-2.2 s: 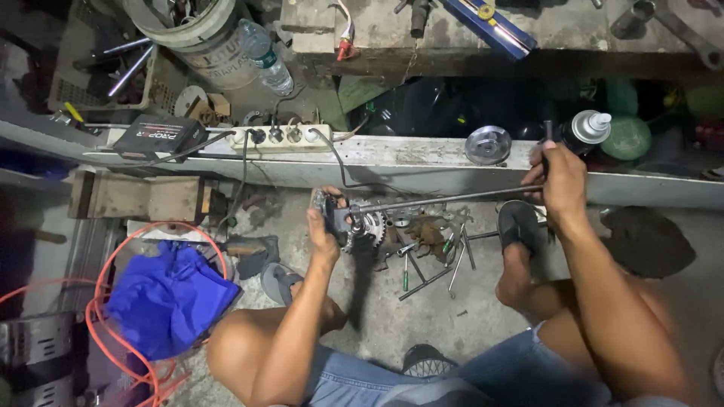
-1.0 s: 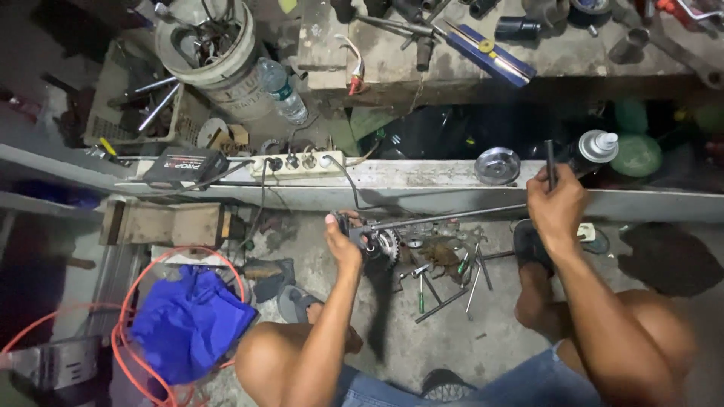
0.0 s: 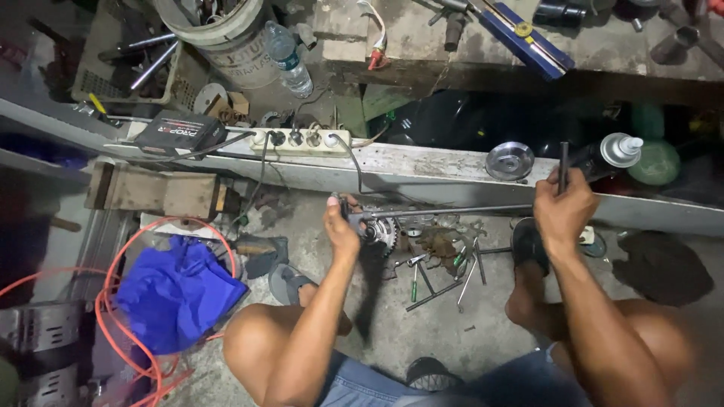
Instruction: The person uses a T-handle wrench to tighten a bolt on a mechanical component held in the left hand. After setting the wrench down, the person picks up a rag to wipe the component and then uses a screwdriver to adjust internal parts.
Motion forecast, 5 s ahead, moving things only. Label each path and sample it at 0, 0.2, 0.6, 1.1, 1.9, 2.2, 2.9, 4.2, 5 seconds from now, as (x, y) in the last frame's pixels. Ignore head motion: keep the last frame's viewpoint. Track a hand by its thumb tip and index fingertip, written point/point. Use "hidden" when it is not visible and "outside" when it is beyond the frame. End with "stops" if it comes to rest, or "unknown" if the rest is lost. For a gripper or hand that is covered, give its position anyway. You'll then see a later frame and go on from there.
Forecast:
T-handle socket wrench: (475, 210) (468, 211) (477, 214) (477, 210) (462, 208) (466, 207) (474, 226) (502, 212) (483, 215)
grey metal mechanical component: (353, 216) (349, 217) (354, 218) (353, 217) (344, 218) (339, 219) (355, 225) (343, 198) (331, 211)
left hand: (330, 202)/(354, 204) (325, 198)/(353, 206) (330, 195)/(358, 207) (329, 197)/(355, 207) (315, 200)/(348, 205) (306, 206)/(338, 211) (329, 193)/(349, 195) (305, 193)/(335, 182) (305, 234)/(340, 209)
right hand: (548, 183)/(550, 176) (541, 184)/(542, 180) (536, 176)/(544, 183) (541, 180)/(548, 181) (525, 177)/(535, 194) (532, 182)/(540, 193) (537, 213)/(550, 236) (567, 206)/(582, 218) (555, 207)/(587, 224)

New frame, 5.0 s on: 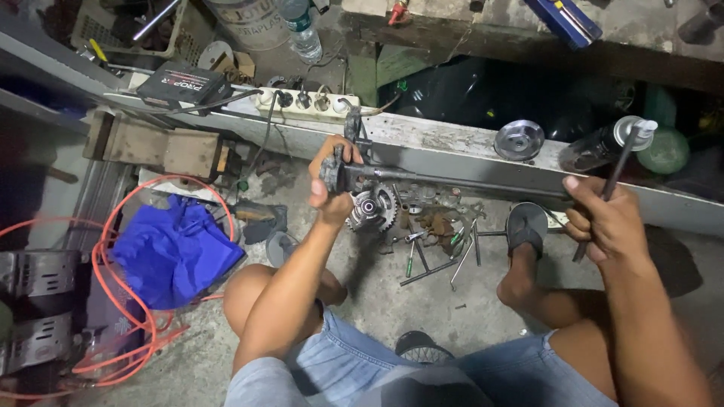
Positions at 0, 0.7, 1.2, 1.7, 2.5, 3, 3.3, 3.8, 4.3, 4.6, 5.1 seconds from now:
T-handle socket wrench: (492, 187) (456, 177) (448, 173) (461, 176) (460, 180) (466, 179) (480, 188) (473, 233) (486, 190) (490, 180) (471, 169)
grey metal mechanical component: (343, 165) (328, 157) (331, 153) (333, 153) (326, 155) (329, 165) (337, 178) (371, 208) (340, 172) (304, 157) (321, 150)
left hand: (316, 185)/(351, 166) (302, 167)/(336, 153) (296, 155)/(335, 132) (304, 151)/(341, 139) (299, 147)/(329, 142) (303, 143)/(323, 147) (306, 158)/(330, 161) (349, 166)/(378, 185) (316, 126)/(349, 152) (273, 128)/(302, 130) (293, 152)/(331, 135)
right hand: (566, 183)/(597, 200) (512, 164)/(520, 179) (522, 160)/(515, 172) (508, 172)/(531, 182) (505, 177)/(529, 183) (510, 174)/(544, 183) (504, 199)/(549, 202) (488, 265)/(536, 258) (543, 181)/(558, 196) (591, 162)/(609, 206) (533, 155)/(546, 170)

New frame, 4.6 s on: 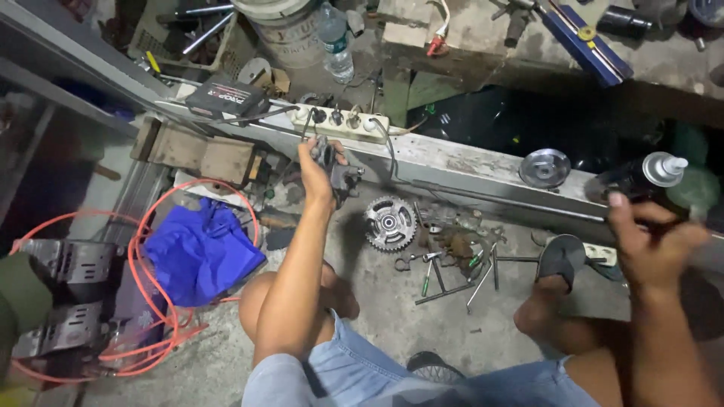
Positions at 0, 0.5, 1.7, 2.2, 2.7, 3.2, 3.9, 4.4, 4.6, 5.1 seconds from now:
T-handle socket wrench: (515, 205) (497, 192) (483, 201) (496, 208) (502, 207) (494, 206) (500, 209) (482, 271) (488, 266) (507, 215)
grey metal mechanical component: (336, 171) (355, 166) (352, 169) (362, 179) (368, 173) (364, 171) (369, 195) (380, 252) (387, 243) (373, 187)
left hand: (309, 142)/(337, 145) (330, 166)/(366, 153) (327, 170)/(364, 156) (337, 181)/(371, 169) (351, 198)/(374, 165) (360, 171)/(371, 164) (352, 168)/(366, 172) (393, 211)/(393, 225) (390, 198)/(399, 212) (370, 144)/(378, 163)
right hand: (620, 194)/(638, 239) (560, 184)/(574, 199) (542, 200)/(559, 213) (549, 202)/(577, 216) (558, 203)/(583, 218) (554, 197)/(579, 217) (563, 196)/(574, 214) (515, 280)/(530, 300) (514, 272)/(535, 279) (543, 235)/(556, 220)

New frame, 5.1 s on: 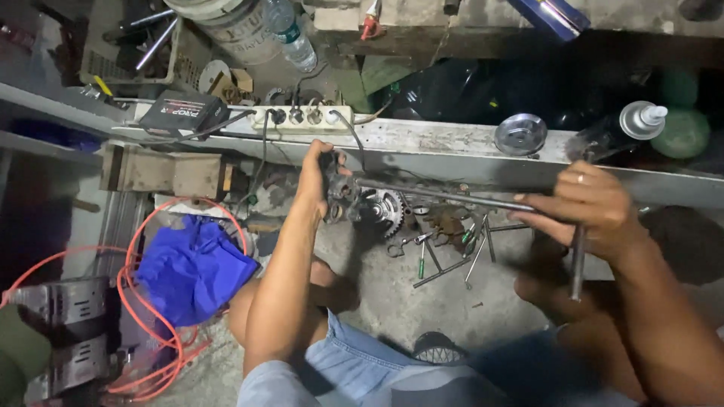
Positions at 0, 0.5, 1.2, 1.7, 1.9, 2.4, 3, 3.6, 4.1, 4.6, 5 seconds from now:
T-handle socket wrench: (475, 200) (471, 176) (467, 180) (468, 178) (471, 170) (477, 189) (481, 177) (469, 174) (483, 165) (477, 176) (480, 168)
grey metal mechanical component: (339, 188) (320, 168) (320, 169) (328, 174) (331, 171) (344, 186) (337, 176) (336, 176) (338, 178) (341, 182) (334, 169)
left hand: (329, 144)/(340, 162) (294, 148)/(306, 149) (300, 161)/(312, 154) (296, 157)/(315, 154) (307, 154)/(323, 155) (325, 145)/(341, 157) (321, 162)/(334, 157) (322, 162)/(333, 154) (313, 163)/(327, 159) (312, 151)/(332, 153) (306, 155)/(319, 150)
right hand: (514, 216)/(524, 200) (502, 181)/(508, 173) (510, 182)/(515, 180) (515, 178)/(520, 181) (513, 173)/(518, 175) (515, 191)/(516, 185) (525, 176)/(530, 175) (515, 171)/(521, 178) (534, 170)/(541, 173) (525, 174)/(529, 175) (529, 168)/(535, 169)

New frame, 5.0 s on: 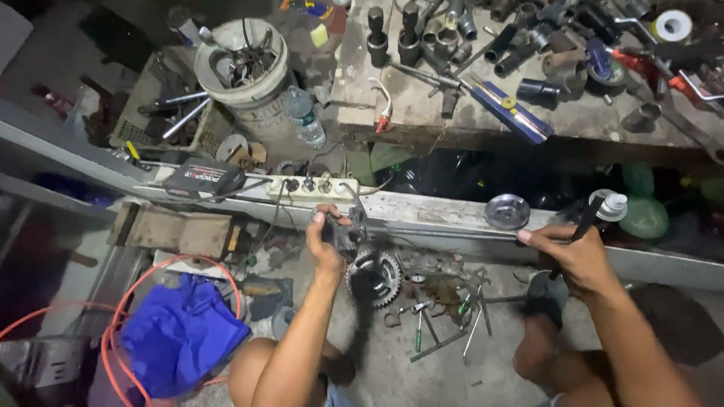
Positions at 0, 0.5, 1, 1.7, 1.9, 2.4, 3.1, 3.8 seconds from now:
T-handle socket wrench: (477, 236) (484, 242) (480, 240) (468, 248) (467, 250) (458, 261) (452, 254) (456, 326)
grey metal mechanical component: (344, 232) (347, 234) (341, 236) (334, 231) (332, 234) (321, 242) (326, 232) (363, 310)
left hand: (320, 217)/(332, 214) (328, 222)/(339, 217) (311, 211)/(334, 215) (329, 240)/(339, 226) (326, 242)/(337, 228) (321, 261)/(333, 239) (333, 231)/(339, 225) (368, 260)/(372, 282)
right hand: (521, 237)/(526, 239) (527, 242)/(532, 242) (523, 241)/(527, 241) (516, 246)/(509, 262) (513, 251)/(508, 265) (510, 262)/(515, 271) (499, 258)/(518, 267) (475, 349)/(507, 358)

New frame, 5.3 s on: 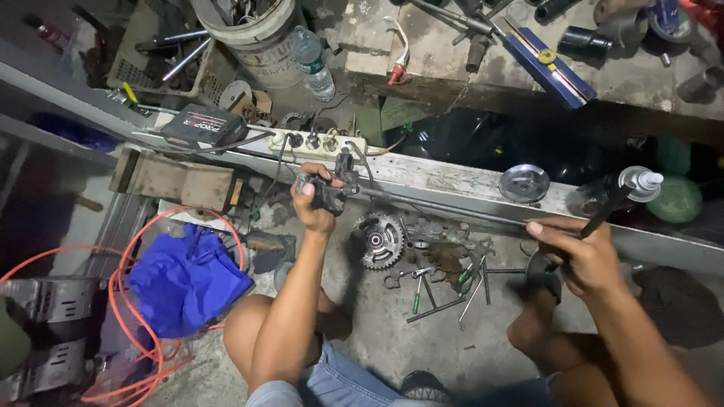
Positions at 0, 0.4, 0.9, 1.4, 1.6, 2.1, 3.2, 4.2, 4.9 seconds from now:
T-handle socket wrench: (481, 216) (480, 221) (479, 221) (477, 218) (477, 220) (474, 226) (467, 232) (449, 264) (467, 250)
grey metal mechanical component: (331, 191) (336, 194) (337, 196) (335, 196) (334, 198) (333, 198) (333, 207) (345, 235) (335, 205)
left hand: (312, 187)/(326, 177) (316, 191)/(333, 181) (313, 190)/(331, 179) (312, 192)/(330, 181) (314, 194)/(332, 182) (326, 198)/(343, 185) (321, 193)/(335, 192) (341, 201)/(353, 216) (314, 193)/(329, 185)
right hand: (532, 230)/(530, 224) (532, 235)/(532, 223) (532, 232)/(529, 231) (530, 231)/(537, 240) (535, 230)/(542, 246) (532, 238)/(509, 240) (509, 240)/(514, 245) (481, 286)/(476, 277) (505, 257)/(506, 252)

